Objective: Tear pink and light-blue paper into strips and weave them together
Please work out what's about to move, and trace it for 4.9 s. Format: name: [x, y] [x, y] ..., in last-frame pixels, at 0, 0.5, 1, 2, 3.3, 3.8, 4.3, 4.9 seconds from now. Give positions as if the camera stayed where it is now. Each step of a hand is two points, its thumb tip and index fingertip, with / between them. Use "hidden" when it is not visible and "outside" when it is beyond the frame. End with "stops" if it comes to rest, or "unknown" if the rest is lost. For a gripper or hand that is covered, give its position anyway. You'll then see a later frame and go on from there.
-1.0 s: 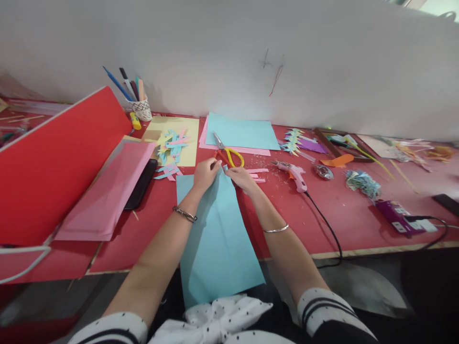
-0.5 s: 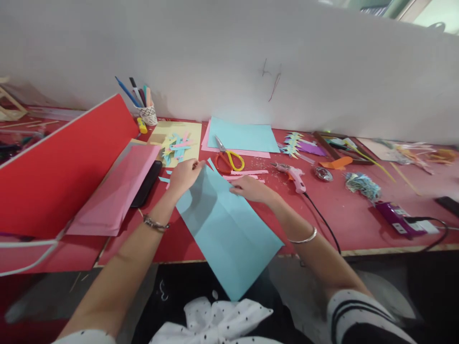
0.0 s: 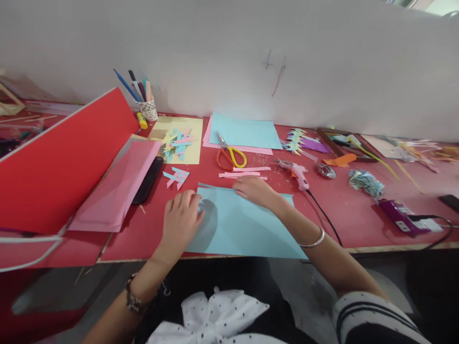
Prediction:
light-blue paper strip: hidden [207, 191] [207, 190] [213, 189] [220, 192] [220, 189] [224, 190] [227, 187]
left hand: [201, 209]/[202, 198] [211, 215]/[207, 199] stops
right hand: [236, 192]/[237, 193] [210, 194]/[213, 194] [210, 193]/[215, 194] [220, 192]/[225, 195] [230, 192]/[236, 197] [231, 192]/[237, 196] [234, 194]/[240, 196] [241, 193]/[247, 196]

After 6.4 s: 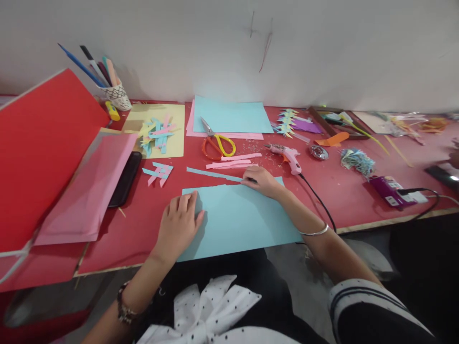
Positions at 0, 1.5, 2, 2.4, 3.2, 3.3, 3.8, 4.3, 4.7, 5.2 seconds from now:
light-blue paper sheet: [235, 218] [236, 223] [230, 228] [230, 229] [231, 229] stops
light-blue paper strip: [220, 176] [220, 179] [218, 187] [218, 186] [221, 180] [220, 182] [220, 182] [222, 176] [224, 179] [224, 174]
left hand: [200, 209]/[195, 193] [211, 215]/[212, 198] [241, 224]/[240, 200] stops
right hand: [240, 181]/[247, 185] [245, 182]/[250, 186] [239, 191]/[241, 193] [239, 188]/[242, 191] [246, 190]/[251, 192] [249, 190]/[254, 192] [252, 191]/[257, 192] [255, 189]/[261, 191] [258, 186]/[263, 190] [262, 186]/[267, 190]

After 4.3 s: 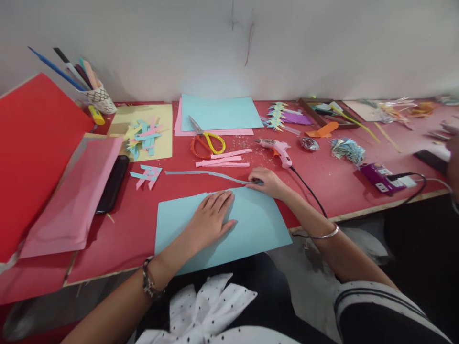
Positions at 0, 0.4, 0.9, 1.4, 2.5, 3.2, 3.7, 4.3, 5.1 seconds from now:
light-blue paper sheet: [219, 226] [219, 225] [220, 225] [217, 227] [214, 229] [207, 215] stops
light-blue paper strip: [212, 174] [214, 177] [214, 172] [213, 173] [213, 171] [222, 164] [256, 158] [255, 131] [206, 175]
left hand: [234, 220]/[233, 196] [234, 219]/[232, 196] [234, 220]/[233, 195] [231, 220]/[230, 197] [227, 223]/[233, 204] [222, 213]/[228, 196] [220, 186]/[223, 168] [216, 166]/[209, 177] [207, 174]/[210, 176]
right hand: [245, 185]/[252, 186] [248, 181]/[254, 186] [252, 181]/[258, 184] [252, 183]/[259, 186] [253, 184]/[260, 187] [260, 170]/[265, 177] [275, 133]/[271, 156] [295, 108]/[253, 110] [208, 179]/[217, 185]

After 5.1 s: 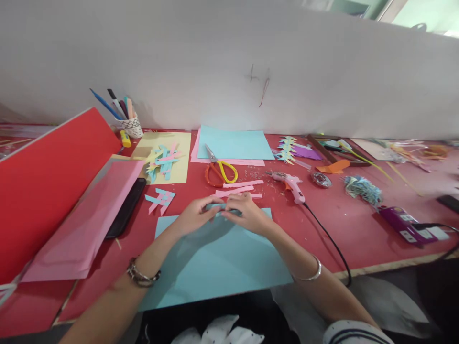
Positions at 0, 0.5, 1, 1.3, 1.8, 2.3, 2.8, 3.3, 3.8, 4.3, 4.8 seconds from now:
light-blue paper strip: [218, 206] [223, 208] [227, 206] [224, 206] [225, 203] [222, 203] [223, 204] [222, 206] [247, 206] [241, 203] [231, 201]
left hand: [220, 207]/[222, 208] [220, 205]/[226, 211] [220, 206]/[223, 210] [219, 204]/[219, 211] [218, 203]/[213, 210] [222, 209]/[224, 200] [221, 208]/[220, 201] [221, 209]/[220, 204] [217, 204]/[218, 201] [212, 198]/[213, 197] [215, 200]/[217, 196]
right hand: [221, 212]/[228, 218] [222, 207]/[231, 215] [223, 206]/[226, 205] [223, 205]/[223, 209] [222, 205]/[223, 209] [229, 202]/[228, 214] [228, 203]/[223, 201] [227, 205]/[226, 207] [266, 200]/[248, 205] [249, 212]/[240, 213] [239, 201]/[246, 210]

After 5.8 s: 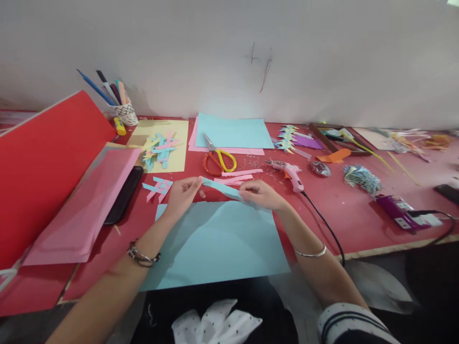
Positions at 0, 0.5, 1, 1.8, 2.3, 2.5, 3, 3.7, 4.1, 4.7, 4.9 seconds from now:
light-blue paper strip: [222, 188] [218, 196] [222, 192] [222, 194] [222, 193] [222, 193] [220, 194] [221, 198] [222, 195] stops
left hand: [204, 176]/[209, 188] [213, 186]/[214, 191] [215, 189]/[218, 187] [216, 192]/[218, 190] [220, 193]/[220, 179] [220, 195]/[222, 190] [215, 192]/[222, 188] [216, 193]/[222, 187] [220, 195]/[221, 187] [221, 192]/[221, 190] [220, 191]/[221, 190]
right hand: [238, 193]/[246, 202] [225, 198]/[226, 202] [226, 191]/[226, 200] [227, 192]/[230, 205] [228, 192]/[233, 207] [228, 192]/[234, 207] [225, 195]/[228, 205] [224, 198]/[234, 207] [225, 196]/[232, 206] stops

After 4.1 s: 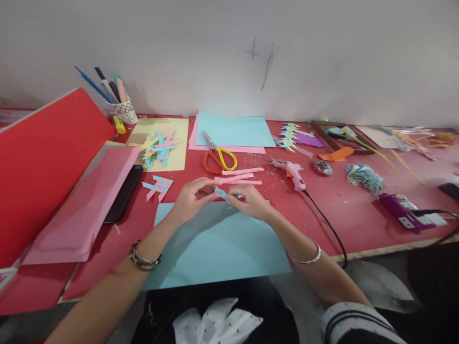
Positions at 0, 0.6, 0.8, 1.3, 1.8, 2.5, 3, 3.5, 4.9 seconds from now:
light-blue paper strip: [222, 194] [223, 193] [223, 194] [223, 194] [224, 194] [223, 192] [229, 186] [225, 193] [223, 195]
left hand: [221, 194]/[221, 186] [222, 191]/[221, 189] [221, 190]/[221, 189] [222, 192]/[221, 192] [219, 192]/[218, 191] [218, 189]/[217, 195] [214, 185]/[214, 191] [220, 190]/[217, 194] [224, 193]/[220, 197]
right hand: [225, 195]/[233, 205] [223, 193]/[232, 204] [223, 193]/[233, 204] [224, 193]/[235, 205] [225, 197]/[235, 204] [225, 197]/[235, 207] [234, 185]/[224, 188] [229, 191]/[229, 198] [225, 195]/[230, 204]

